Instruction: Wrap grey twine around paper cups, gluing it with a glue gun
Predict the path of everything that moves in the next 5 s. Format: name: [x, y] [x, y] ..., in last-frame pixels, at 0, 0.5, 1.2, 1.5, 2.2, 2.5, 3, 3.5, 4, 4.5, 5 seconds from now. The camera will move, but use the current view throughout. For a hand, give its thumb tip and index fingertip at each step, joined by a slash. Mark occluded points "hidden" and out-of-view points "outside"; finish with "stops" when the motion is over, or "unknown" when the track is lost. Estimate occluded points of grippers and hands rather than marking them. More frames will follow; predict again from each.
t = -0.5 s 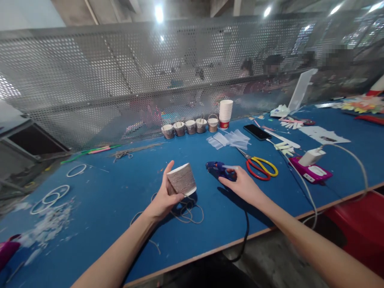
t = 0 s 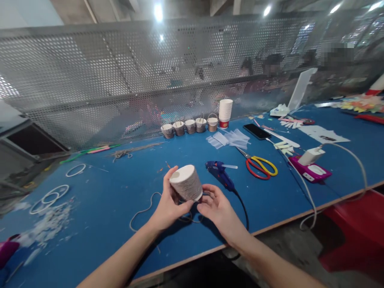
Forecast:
grey twine strand: [191, 214] [193, 213] [194, 211] [194, 211] [194, 210] [193, 210] [193, 209] [193, 208] [193, 208] [193, 210] [195, 207]
left hand: [195, 199]/[177, 169] [194, 198]/[177, 168] [195, 200]/[179, 170] [194, 201]/[181, 169] [190, 203]/[180, 167] [189, 201]/[180, 167] [190, 200]/[182, 169] [191, 199]/[183, 169] [189, 202]/[182, 167] [191, 195]/[182, 168] [185, 185]/[182, 168]
right hand: [196, 206]/[202, 188] [200, 205]/[202, 207] [203, 198]/[205, 204] [203, 198]/[204, 203] [203, 197]/[206, 203] [202, 196]/[204, 203] [203, 195]/[203, 204] [204, 193]/[205, 201] [203, 195]/[204, 201] [202, 197]/[203, 205] [221, 187]/[217, 186]

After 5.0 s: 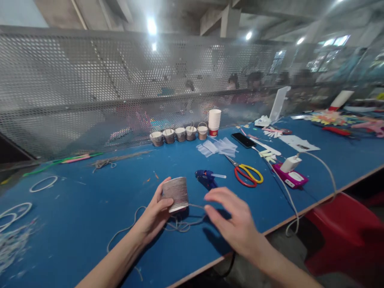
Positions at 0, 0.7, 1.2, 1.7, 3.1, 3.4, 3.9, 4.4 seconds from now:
twine-wrapped paper cup: [176, 194] [168, 189] stops
grey twine strand: [185, 222] [176, 221] stops
long translucent glue sticks: hidden [209, 137] [213, 134] [217, 131] [212, 138] [221, 138] [224, 152] [224, 152]
left hand: [174, 198]/[172, 178] [167, 188]/[165, 177] [167, 188]/[166, 178] [167, 189]/[165, 177] [169, 189]/[166, 176] [169, 189]/[167, 176] [168, 190]/[167, 177] [168, 192]/[164, 176]
right hand: [211, 199]/[207, 198] [217, 147]/[218, 144] unknown

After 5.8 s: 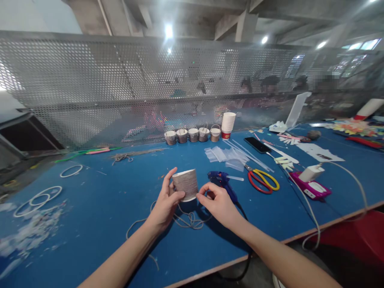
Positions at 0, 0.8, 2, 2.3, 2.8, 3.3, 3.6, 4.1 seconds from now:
blue hot glue gun: [220, 180] [220, 180] [222, 181] [220, 178] [227, 192] [215, 212] stops
right hand: [198, 195]/[201, 199] [197, 198]/[201, 203] [229, 191]/[231, 190] [218, 185]/[220, 188] [221, 198]/[222, 203] [209, 218]/[213, 226] [210, 219]/[211, 223] [211, 219]/[214, 227]

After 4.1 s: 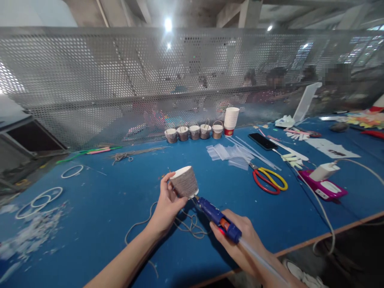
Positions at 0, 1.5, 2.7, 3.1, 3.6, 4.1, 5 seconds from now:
twine-wrapped paper cup: [184, 182] [185, 185] [185, 186] [185, 186] [181, 184] [175, 176] [180, 180]
blue hot glue gun: [218, 218] [221, 222] [229, 219] [229, 217] [241, 198] [214, 163] [215, 169]
left hand: [189, 196]/[174, 175] [186, 200]/[177, 173] [185, 201]/[178, 173] [182, 200]/[179, 172] [177, 199]/[176, 169] [176, 189]/[168, 169] [186, 194]/[168, 175]
right hand: [213, 223]/[216, 231] [215, 226]/[225, 239] [221, 223]/[226, 239] [222, 221]/[227, 235] [233, 202]/[238, 220] [208, 165]/[211, 173] [189, 200]/[194, 192]

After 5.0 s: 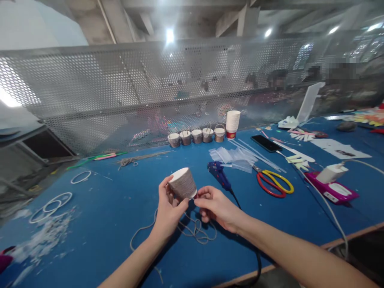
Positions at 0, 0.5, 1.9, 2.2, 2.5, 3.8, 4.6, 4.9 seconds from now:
twine-wrapped paper cup: [183, 184] [188, 187] [188, 188] [188, 188] [189, 189] stops
left hand: [189, 198]/[172, 179] [193, 199]/[179, 180] [196, 203]/[179, 183] [194, 202]/[178, 180] [196, 202]/[181, 179] [195, 201]/[182, 176] [196, 203]/[184, 179] [195, 203]/[181, 175]
right hand: [193, 203]/[198, 196] [201, 199]/[201, 203] [202, 200]/[204, 205] [203, 199]/[204, 204] [202, 201]/[203, 206] stops

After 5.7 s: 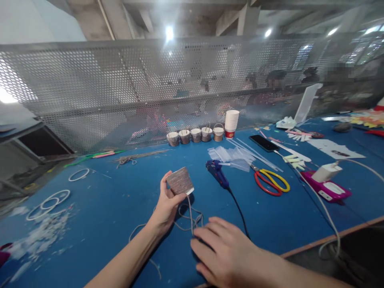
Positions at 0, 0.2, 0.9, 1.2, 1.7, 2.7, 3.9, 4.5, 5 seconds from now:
twine-wrapped paper cup: [180, 182] [180, 181] [181, 182] [181, 182] [181, 183] [190, 187] [184, 182] stops
blue hot glue gun: [216, 171] [216, 171] [218, 166] [219, 176] [209, 196] [226, 192] [234, 216] [219, 222] [220, 222]
left hand: [188, 192]/[172, 172] [187, 192]/[172, 172] [188, 193]/[172, 173] [188, 193]/[172, 174] [190, 194]/[173, 179] [196, 199]/[179, 182] [189, 194]/[175, 175] [192, 197]/[175, 176] [190, 198]/[174, 176]
right hand: [197, 264]/[191, 254] [224, 245]/[216, 233] [216, 175]/[213, 176] [209, 191]/[208, 187] [197, 207]/[198, 202] [209, 202]/[209, 197] [225, 224]/[225, 225] [216, 226]/[220, 237] [216, 227]/[221, 237]

